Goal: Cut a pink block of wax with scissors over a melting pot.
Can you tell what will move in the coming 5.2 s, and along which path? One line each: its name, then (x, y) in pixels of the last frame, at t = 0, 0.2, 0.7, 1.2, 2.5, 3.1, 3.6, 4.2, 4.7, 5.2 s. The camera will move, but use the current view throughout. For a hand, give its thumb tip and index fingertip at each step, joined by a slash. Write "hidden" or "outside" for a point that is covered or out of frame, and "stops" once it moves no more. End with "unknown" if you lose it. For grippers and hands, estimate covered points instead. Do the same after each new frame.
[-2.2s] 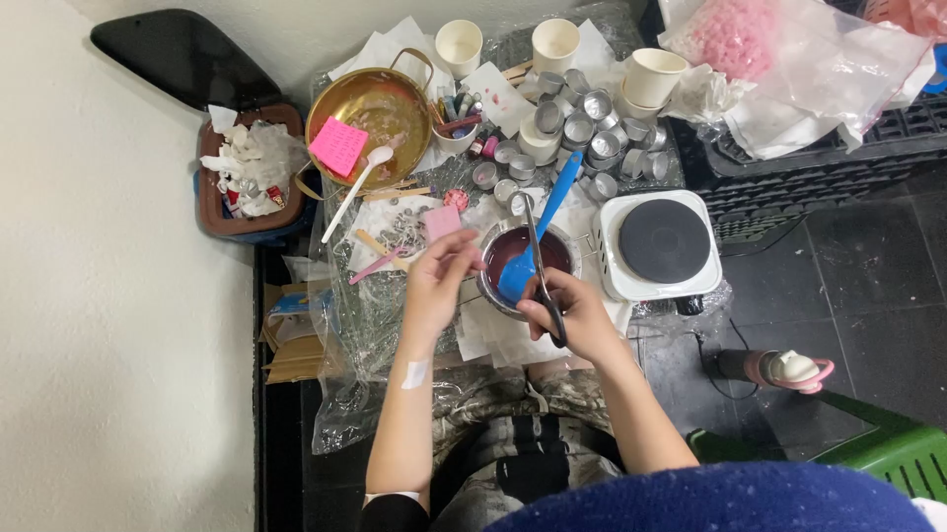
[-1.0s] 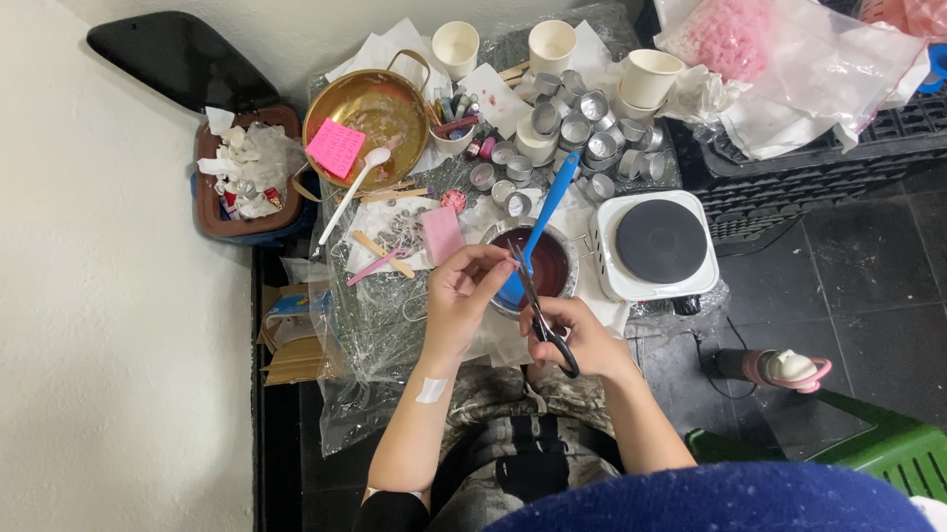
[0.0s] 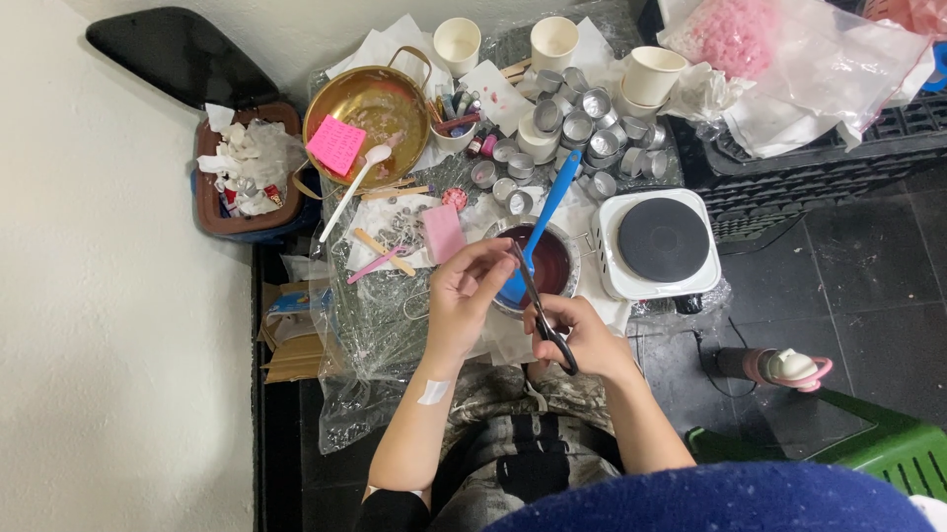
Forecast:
black-handled scissors: (540, 313) (541, 312) (540, 314) (540, 314) (568, 289) (567, 288) (563, 292) (569, 268) (586, 268) (590, 268)
light pink wax block: (442, 232) (442, 232) (442, 232) (442, 232) (442, 232) (442, 232) (444, 237) (515, 258) (526, 274) (515, 265)
tiny pink wax piece: (512, 256) (513, 263) (525, 259) (525, 259) (421, 217) hidden hidden hidden hidden hidden
left hand: (508, 267)/(507, 244) (507, 264)/(508, 251) (519, 268)/(516, 260) (518, 266)/(512, 262) (420, 224)/(417, 215) (459, 175)/(460, 168) (432, 235)/(424, 222) (517, 291)/(518, 279) (514, 286)/(495, 243) (500, 281)/(473, 249)
right hand: (536, 356)/(531, 331) (544, 356)/(532, 333) (537, 353)/(529, 334) (533, 354)/(531, 334) (551, 314)/(553, 303) (550, 312)/(553, 305) (545, 317)/(549, 310) (535, 288)/(539, 261) (552, 288)/(550, 270) (549, 290)/(557, 266)

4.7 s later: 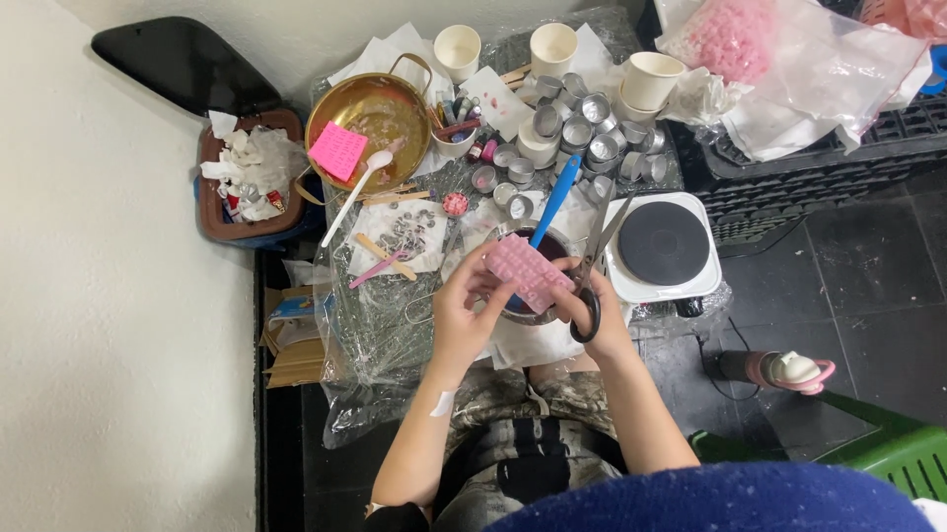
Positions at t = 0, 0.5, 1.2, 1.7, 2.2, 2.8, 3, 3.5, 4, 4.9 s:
black-handled scissors: (587, 269) (591, 269) (595, 268) (563, 308) (547, 324) (543, 320) (545, 322) (549, 317) (546, 317) (544, 304)
light pink wax block: (528, 272) (517, 264) (522, 266) (496, 247) (518, 252) (522, 254) (531, 262) (536, 262) (529, 265) (536, 260)
left hand: (516, 287)/(496, 244) (502, 281)/(475, 250) (501, 287)/(489, 261) (468, 258)/(467, 255) (488, 258)/(486, 253) (496, 263)/(493, 256) (498, 264)/(496, 255) (510, 268)/(508, 265) (496, 260)/(499, 250) (521, 243)/(521, 233)
right hand: (554, 289)/(552, 271) (550, 291)/(559, 267) (552, 291)/(565, 269) (558, 350)/(533, 309) (539, 366)/(529, 340) (532, 358)/(543, 351) (533, 358)/(539, 344) (532, 346)/(549, 341) (528, 350)/(548, 341) (521, 330)/(543, 297)

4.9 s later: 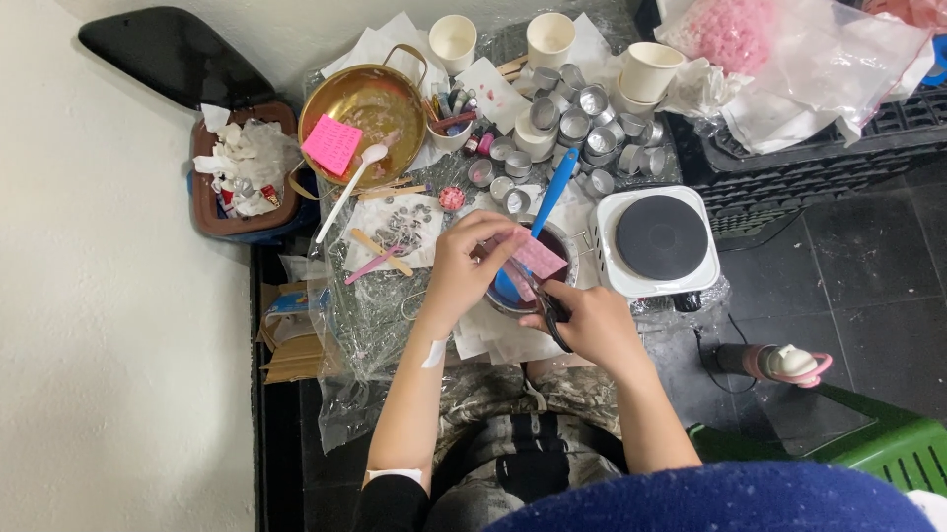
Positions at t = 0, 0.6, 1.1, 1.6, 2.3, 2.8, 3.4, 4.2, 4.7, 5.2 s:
black-handled scissors: (543, 301) (564, 307) (530, 312) (531, 315) (531, 311) (528, 314) (529, 315) (525, 315) (524, 321) (523, 322)
light pink wax block: (534, 257) (492, 220) (479, 226) (485, 229) (494, 228) (501, 228) (513, 230) (509, 228) (516, 226) (510, 219)
left hand: (520, 239)/(520, 230) (474, 217)/(475, 209) (459, 228)/(458, 231) (473, 233)/(469, 229) (482, 232)/(478, 229) (490, 229)/(485, 227) (501, 234)/(497, 231) (491, 230)/(489, 228) stops
right hand: (520, 327)/(543, 294) (540, 339)/(556, 302) (512, 336)/(520, 335) (514, 334)/(520, 337) (514, 333)/(521, 338) (512, 337)/(518, 339) (512, 337)/(522, 339) (510, 341)/(518, 342) stops

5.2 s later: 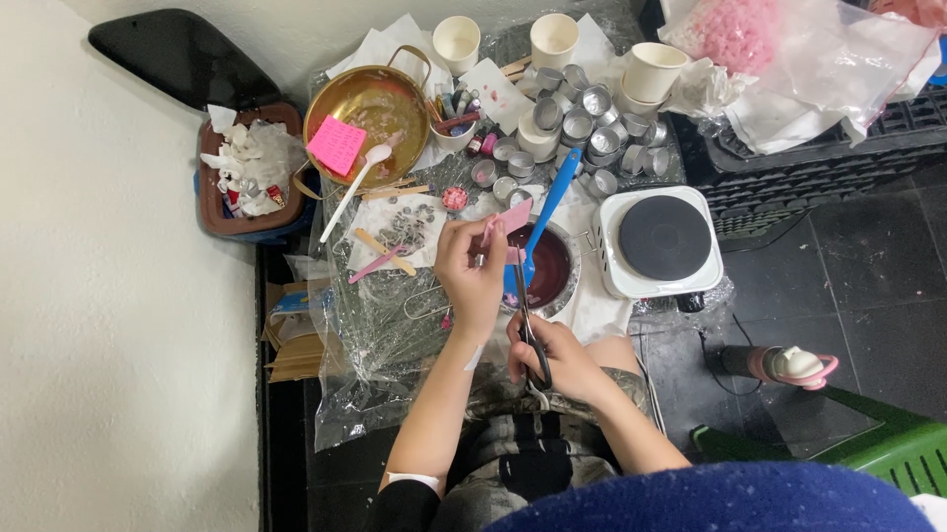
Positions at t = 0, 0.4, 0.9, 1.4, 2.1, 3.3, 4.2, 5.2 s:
light pink wax block: (512, 219) (519, 219) (516, 221) (497, 233) (498, 254) (488, 239) (494, 242) (503, 245)
left hand: (499, 226)/(495, 226) (503, 226)/(499, 225) (501, 224)/(499, 221) (473, 232)/(473, 226) (472, 240)/(470, 234) (471, 250)/(463, 228) (475, 257)/(472, 234) (488, 259)/(493, 248)
right hand: (511, 345)/(517, 346) (507, 343)/(519, 345) (511, 345)/(515, 348) (514, 341)/(519, 349) (526, 339)/(520, 344) (530, 339)/(526, 340) (522, 346)/(528, 347) (517, 352)/(524, 351)

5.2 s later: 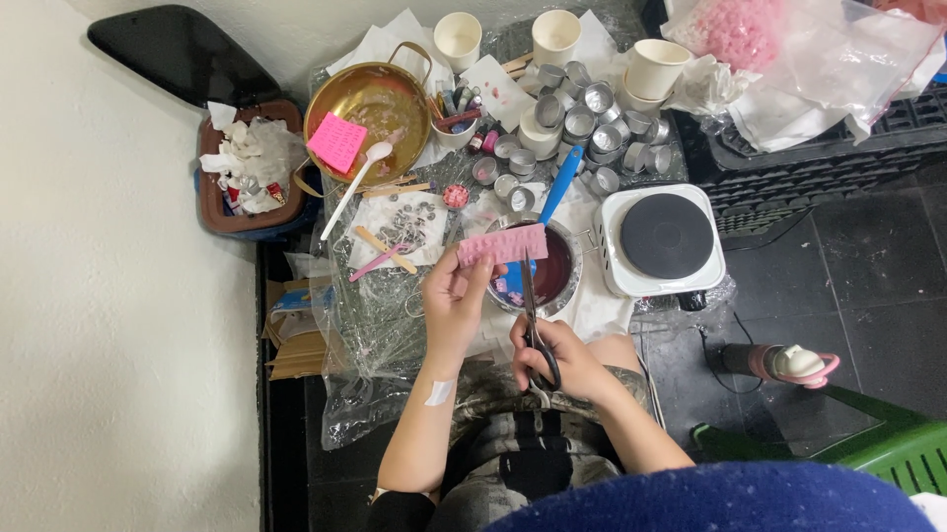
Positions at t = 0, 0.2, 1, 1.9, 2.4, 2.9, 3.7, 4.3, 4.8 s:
black-handled scissors: (533, 325) (533, 324) (536, 323) (554, 341) (564, 345) (561, 348) (555, 353) stops
light pink wax block: (503, 245) (507, 245) (509, 249) (498, 265) (509, 263) (515, 271) (515, 281) stops
left hand: (488, 260)/(493, 248) (492, 261)/(497, 251) (497, 266)/(502, 260) (488, 265)/(493, 258) (507, 268)/(493, 229) (512, 279)/(522, 229) (511, 291)/(524, 242) stops
right hand: (517, 353)/(524, 351) (518, 352)/(525, 350) (518, 352)/(530, 352) (546, 379)/(561, 372) (560, 381)/(576, 378) (570, 390)/(576, 384) (567, 388)/(568, 390) (580, 384)/(575, 387) (570, 379)/(567, 384)

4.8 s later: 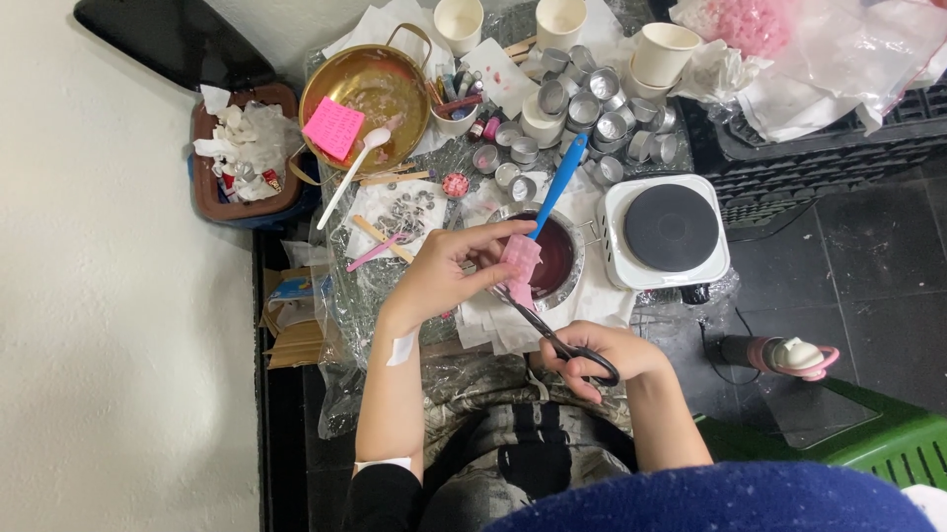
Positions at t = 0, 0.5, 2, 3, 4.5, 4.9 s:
black-handled scissors: (553, 340) (532, 328) (566, 258) (568, 276) (544, 312) (550, 300)
light pink wax block: (519, 267) (491, 247) (440, 242) (434, 232) (434, 232) hidden
tiny pink wax piece: hidden hidden hidden (526, 263) (516, 244) (447, 186)
left hand: (513, 274)/(529, 223) (490, 256)/(497, 207) (441, 237)/(436, 236) (514, 268)/(519, 257) (512, 251)/(508, 243) (448, 190)/(444, 186)
right hand: (573, 368)/(569, 372) (527, 356)/(540, 360) (528, 273)/(525, 276) (539, 297)/(537, 283) (528, 343)/(544, 339) (537, 322)/(544, 328)

